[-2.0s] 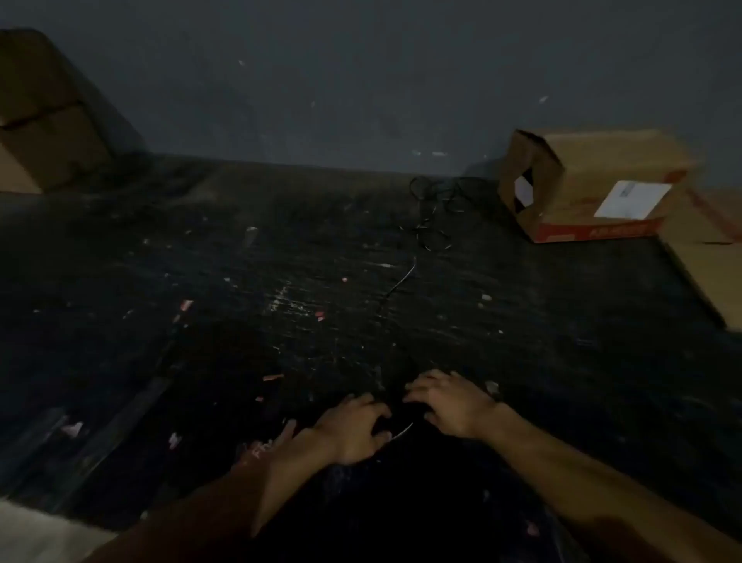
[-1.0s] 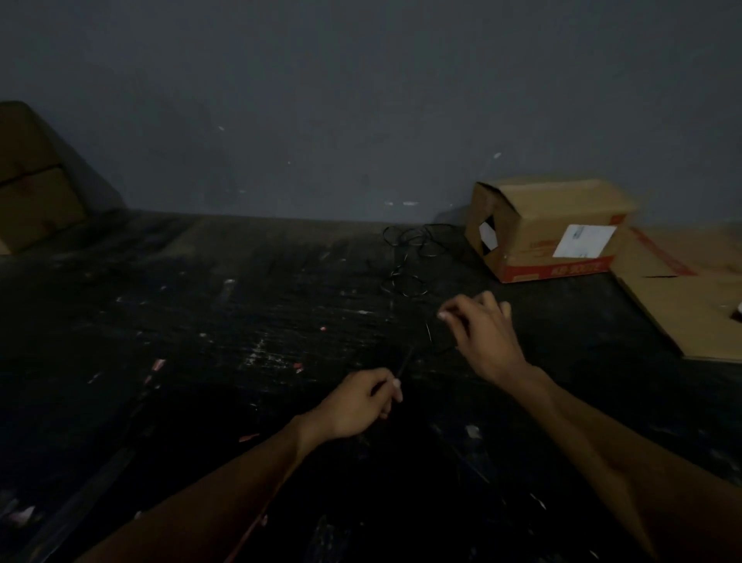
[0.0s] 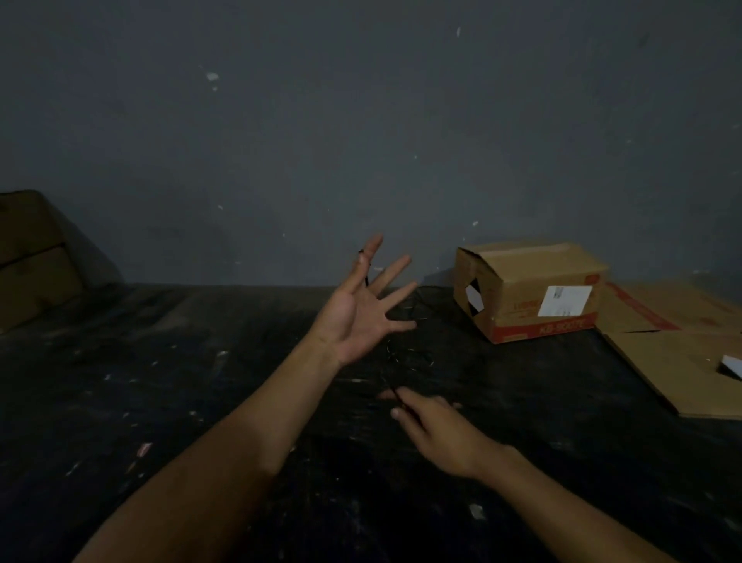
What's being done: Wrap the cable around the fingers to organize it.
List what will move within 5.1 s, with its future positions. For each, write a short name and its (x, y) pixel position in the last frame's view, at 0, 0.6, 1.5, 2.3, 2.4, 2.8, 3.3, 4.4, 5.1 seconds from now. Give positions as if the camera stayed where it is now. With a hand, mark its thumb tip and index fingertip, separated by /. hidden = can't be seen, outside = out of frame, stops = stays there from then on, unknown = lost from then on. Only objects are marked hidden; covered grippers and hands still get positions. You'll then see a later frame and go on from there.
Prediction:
black cable: (400, 348) (406, 345) (402, 335) (374, 333) (374, 340) (398, 350) (403, 357) (380, 333) (388, 339)
left hand: (373, 256)/(388, 236) (390, 334)/(411, 328) (412, 292)/(450, 284) (377, 299)/(401, 286) (380, 310)/(403, 300) (403, 333)/(429, 326) (417, 337)/(452, 331) (387, 304)/(409, 295) (398, 318)/(429, 305)
right hand: (390, 409)/(375, 401) (425, 316)/(417, 315) (431, 379)/(416, 377) (389, 394)/(388, 409) (403, 375)/(395, 376) (428, 297)/(425, 295) (449, 298)/(438, 303) (388, 370)/(381, 373) (433, 292)/(425, 298)

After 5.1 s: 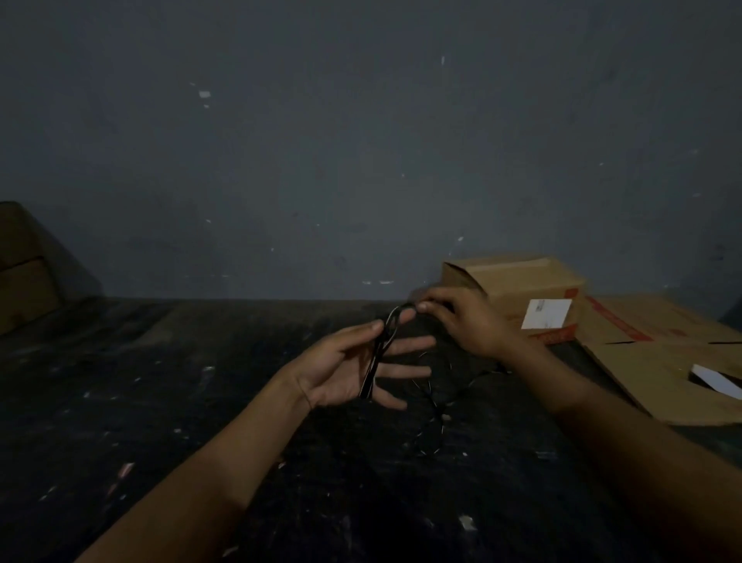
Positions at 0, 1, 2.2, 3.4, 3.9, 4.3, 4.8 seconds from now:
black cable: (379, 352) (360, 327) (384, 335) (372, 343) (393, 358) (396, 354) (394, 313)
left hand: (392, 330)/(420, 318) (363, 296)/(387, 281) (393, 306)/(427, 293) (373, 312)/(391, 304) (401, 330)/(425, 322) (410, 329)/(438, 318) (399, 282)/(430, 269)
right hand: (424, 305)/(416, 311) (361, 404)/(360, 412) (427, 335)/(410, 329) (380, 347)/(378, 354) (409, 296)/(412, 299) (433, 322)/(423, 333) (381, 397)/(377, 420)

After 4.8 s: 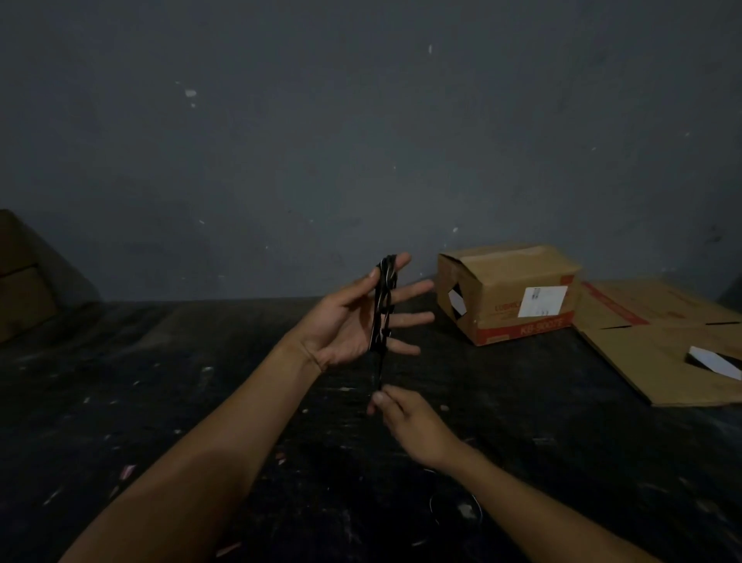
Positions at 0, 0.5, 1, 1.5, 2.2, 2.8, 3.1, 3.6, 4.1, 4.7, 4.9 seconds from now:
black cable: (383, 306) (360, 320) (373, 344) (382, 342) (382, 311) (353, 323) (359, 336) (384, 339) (385, 326) (359, 292) (356, 311)
left hand: (385, 275)/(416, 261) (359, 288)/(383, 278) (378, 320)/(397, 314) (394, 318)/(420, 309) (389, 282)/(425, 269) (352, 291)/(376, 281) (361, 308)/(383, 303) (390, 319)/(416, 307) (397, 302)/(433, 289) (358, 259)/(383, 246) (356, 279)/(379, 267)
right hand: (374, 391)/(371, 414) (364, 386)/(366, 412) (400, 286)/(408, 306) (411, 271)/(418, 286) (382, 390)/(385, 419) (359, 372)/(360, 400) (390, 283)/(393, 312) (403, 266)/(408, 275) (414, 335)/(396, 336) (354, 397)/(352, 430) (362, 370)/(363, 397)

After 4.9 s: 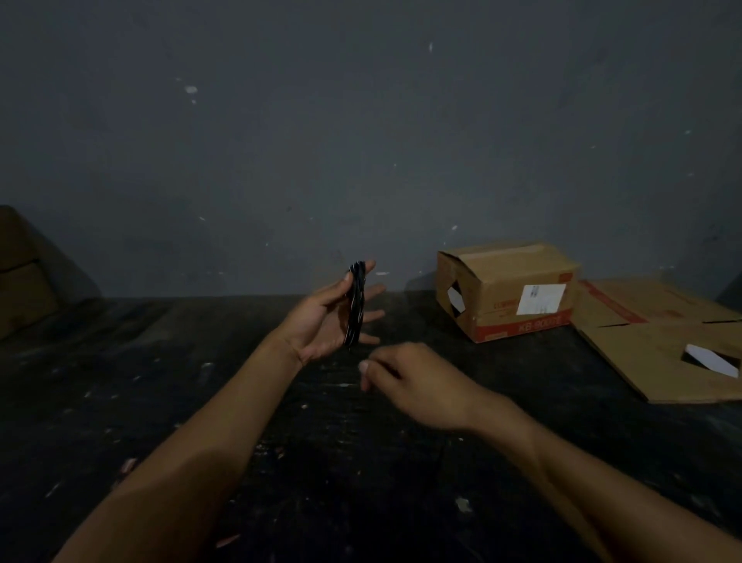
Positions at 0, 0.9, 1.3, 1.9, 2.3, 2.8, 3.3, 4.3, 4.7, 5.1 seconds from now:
black cable: (355, 305) (385, 355) (389, 327) (387, 313) (370, 317) (383, 349) (389, 362) (383, 310) (392, 325) (404, 364)
left hand: (354, 274)/(378, 263) (394, 333)/(422, 327) (399, 309)/(436, 297) (393, 284)/(425, 270) (372, 288)/(399, 278) (388, 326)/(415, 323) (399, 336)/(431, 329) (353, 292)/(359, 292) (364, 323)/(374, 326) (368, 337)/(388, 330)
right hand: (360, 363)/(361, 389) (419, 255)/(418, 260) (438, 297)/(428, 301) (369, 392)/(366, 412) (361, 380)/(371, 399) (400, 303)/(409, 306) (431, 275)/(428, 282) (423, 314)/(403, 317) (422, 321)/(416, 307) (422, 336)/(410, 324)

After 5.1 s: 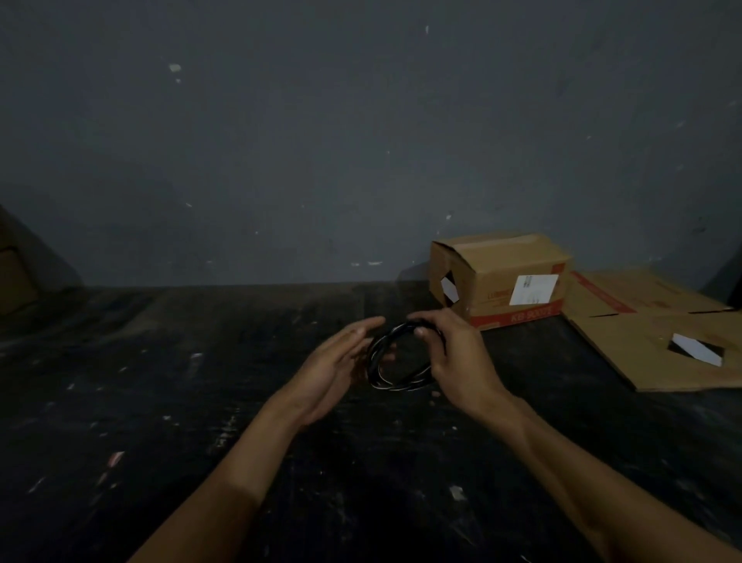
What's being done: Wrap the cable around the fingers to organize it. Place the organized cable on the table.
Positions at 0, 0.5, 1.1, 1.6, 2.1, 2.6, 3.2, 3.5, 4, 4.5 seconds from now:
black cable: (402, 355) (412, 387) (463, 510) (450, 545) (437, 508) (441, 479) (425, 436) (428, 431) (433, 418) (437, 426)
left hand: (366, 328)/(386, 321) (392, 357)/(395, 360) (450, 460)/(453, 470) (441, 493)/(443, 507) (429, 465)/(432, 482) (434, 444)/(433, 459) (410, 408)/(412, 423) (415, 407)/(417, 418) (409, 390)/(415, 395) (416, 411)/(415, 405)
right hand: (421, 327)/(408, 315) (426, 360)/(418, 334) (470, 477)/(469, 467) outside (453, 483)/(447, 469) (447, 461)/(443, 450) (449, 418)/(447, 435) (437, 437)/(437, 430) (428, 447)/(428, 446) (432, 432)/(430, 428)

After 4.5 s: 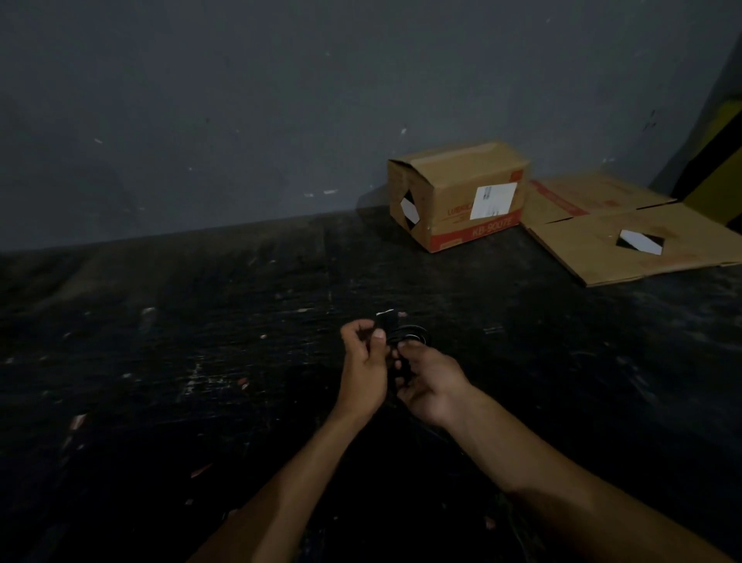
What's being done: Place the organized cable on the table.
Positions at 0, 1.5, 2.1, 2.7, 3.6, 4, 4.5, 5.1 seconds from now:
black cable: (399, 341) (420, 364) (429, 367) (453, 390) (425, 368) (400, 359) (391, 330) (386, 325)
left hand: (377, 331)/(376, 325) (410, 351)/(410, 353) (406, 364)/(406, 360) (440, 367)/(444, 351) (425, 351)/(434, 361) (399, 340)/(410, 351) (384, 311)/(395, 327) (386, 332)/(373, 307)
right hand: (395, 348)/(391, 344) (424, 345)/(427, 346) (459, 348)/(459, 350) (532, 449)/(532, 437) (440, 360)/(442, 352) (414, 348)/(409, 348) (405, 330)/(406, 348) (404, 362)/(411, 368)

